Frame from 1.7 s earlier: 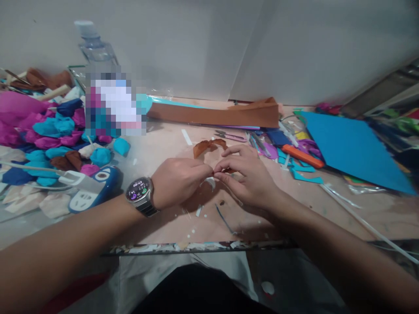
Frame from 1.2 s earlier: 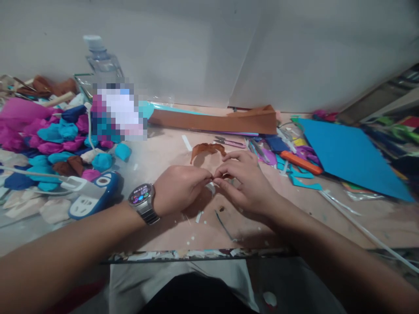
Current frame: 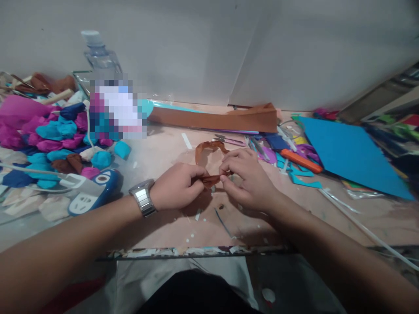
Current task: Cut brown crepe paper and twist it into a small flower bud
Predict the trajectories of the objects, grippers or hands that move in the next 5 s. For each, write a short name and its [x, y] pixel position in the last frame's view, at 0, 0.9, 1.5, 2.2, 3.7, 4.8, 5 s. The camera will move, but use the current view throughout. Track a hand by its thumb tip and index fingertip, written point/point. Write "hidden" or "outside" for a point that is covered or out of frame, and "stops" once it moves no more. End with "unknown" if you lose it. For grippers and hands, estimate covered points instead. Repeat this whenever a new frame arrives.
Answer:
left hand: [201, 183]/[207, 190] [216, 186]/[211, 201] [221, 174]/[213, 194] [211, 178]/[208, 188] [210, 180]/[208, 185] [213, 184]/[206, 195] [212, 184]/[206, 195]
right hand: [223, 177]/[222, 178] [218, 183]/[219, 185] [216, 181]/[214, 183] [214, 179]/[214, 180] [217, 178]/[216, 180] [217, 180]/[218, 184] [217, 180]/[220, 185]

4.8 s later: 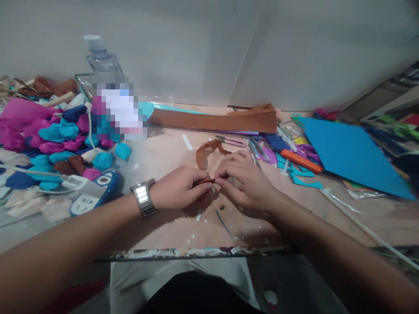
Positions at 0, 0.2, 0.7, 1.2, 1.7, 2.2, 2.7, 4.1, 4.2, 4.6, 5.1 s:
left hand: [214, 185]/[207, 196] [213, 184]/[206, 195] [211, 187]/[205, 196] [218, 182]/[208, 194] [212, 181]/[209, 187] [210, 181]/[205, 184] [214, 179]/[214, 184] [215, 179]/[211, 191] [215, 181]/[213, 190] [216, 184]/[212, 194] [214, 181]/[215, 187]

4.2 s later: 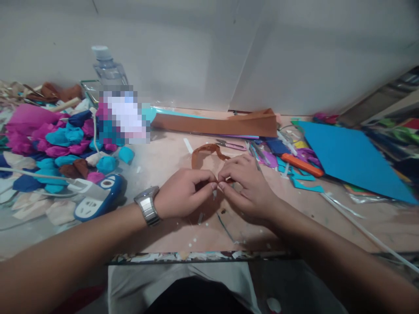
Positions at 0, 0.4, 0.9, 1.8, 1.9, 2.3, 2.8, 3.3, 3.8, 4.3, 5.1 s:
left hand: [216, 185]/[214, 194] [218, 188]/[213, 198] [215, 184]/[216, 191] [220, 181]/[214, 191] [220, 181]/[214, 191] [218, 181]/[214, 189] [215, 180]/[214, 184] [214, 180]/[213, 183] [213, 184]/[217, 183] [221, 180]/[215, 187] [218, 184]/[214, 191]

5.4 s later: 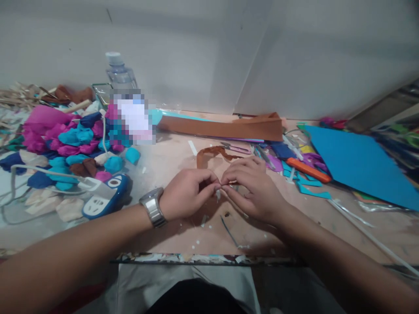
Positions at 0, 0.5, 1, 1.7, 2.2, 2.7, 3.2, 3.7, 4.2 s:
left hand: [219, 185]/[218, 192] [218, 184]/[217, 186] [220, 182]/[222, 182] [222, 181]/[225, 180] [220, 180]/[223, 184] stops
right hand: [225, 186]/[224, 187] [223, 186]/[223, 186] [222, 185]/[224, 185] [224, 182]/[227, 179] [222, 183]/[227, 181] [223, 184]/[223, 182] [223, 184]/[226, 184] [224, 183]/[226, 183] [223, 184]/[227, 180]

